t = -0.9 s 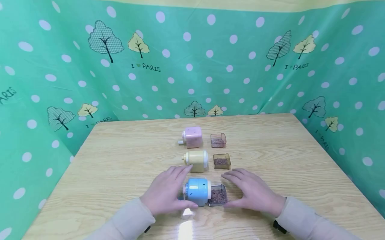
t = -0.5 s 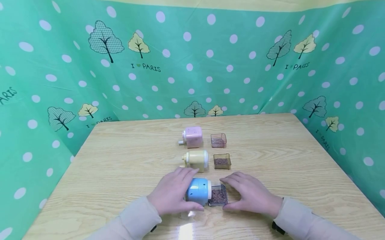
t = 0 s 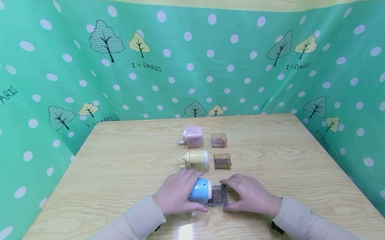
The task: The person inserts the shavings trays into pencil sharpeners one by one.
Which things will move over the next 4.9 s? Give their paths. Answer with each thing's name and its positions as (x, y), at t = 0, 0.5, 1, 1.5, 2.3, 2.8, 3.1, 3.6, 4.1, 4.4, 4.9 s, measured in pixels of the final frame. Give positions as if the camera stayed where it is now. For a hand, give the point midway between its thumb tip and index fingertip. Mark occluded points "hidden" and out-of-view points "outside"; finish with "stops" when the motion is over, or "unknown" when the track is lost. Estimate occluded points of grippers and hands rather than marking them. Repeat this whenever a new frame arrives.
right hand: (220, 196) (220, 196) (221, 197) (219, 197) (216, 196) (215, 195) (216, 196) (214, 196) (211, 195) (209, 195) (208, 195)

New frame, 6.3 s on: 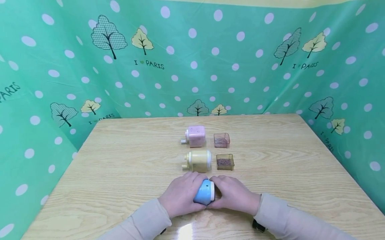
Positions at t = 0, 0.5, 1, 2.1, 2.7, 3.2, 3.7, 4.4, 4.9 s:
left hand: (205, 195) (205, 195) (206, 195) (210, 173) (210, 158) (210, 157) (209, 158) (208, 160) (205, 163)
right hand: (205, 199) (205, 197) (206, 197) (215, 177) (220, 163) (224, 160) (226, 162) stops

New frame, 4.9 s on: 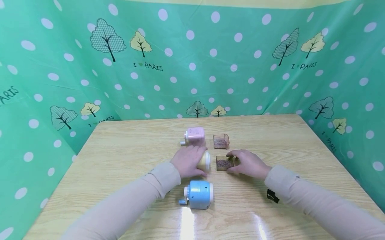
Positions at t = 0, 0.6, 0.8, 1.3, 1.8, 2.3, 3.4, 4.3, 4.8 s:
amber transparent shavings tray: (224, 163) (224, 163) (224, 163) (221, 164) (218, 165) (216, 165) stops
right hand: (226, 165) (225, 165) (224, 165) (221, 165) (218, 166) stops

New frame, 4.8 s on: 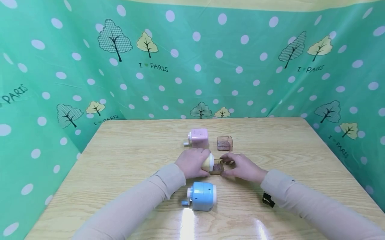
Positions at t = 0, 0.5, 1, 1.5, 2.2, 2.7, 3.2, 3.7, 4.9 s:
right hand: (219, 167) (218, 166) (217, 167) (214, 167) (213, 167) (212, 167) (211, 168) stops

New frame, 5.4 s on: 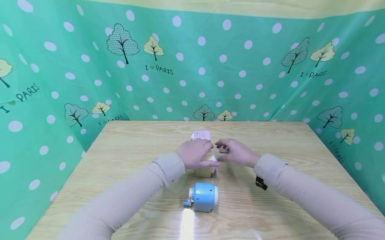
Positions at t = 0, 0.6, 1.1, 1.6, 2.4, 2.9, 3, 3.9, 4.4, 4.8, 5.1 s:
pink transparent shavings tray: (224, 149) (224, 149) (227, 145) (227, 145) (227, 145) (227, 145) (227, 145) (223, 144) (221, 144) (217, 144) (216, 144)
left hand: (212, 158) (208, 141) (205, 136) (204, 137) (206, 139) stops
right hand: (215, 153) (222, 142) (226, 142) (227, 144) (226, 145) (227, 145) (227, 144) (223, 144) (220, 144) (217, 144) (215, 144)

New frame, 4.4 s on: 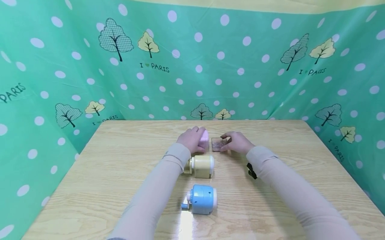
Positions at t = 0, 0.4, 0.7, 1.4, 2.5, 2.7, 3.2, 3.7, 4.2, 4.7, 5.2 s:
pink transparent shavings tray: (219, 144) (216, 144) (214, 144) (212, 143) (211, 143) stops
right hand: (219, 144) (215, 143) (213, 143) (208, 143) (213, 143) (212, 144) (210, 144) (210, 144) (209, 144) stops

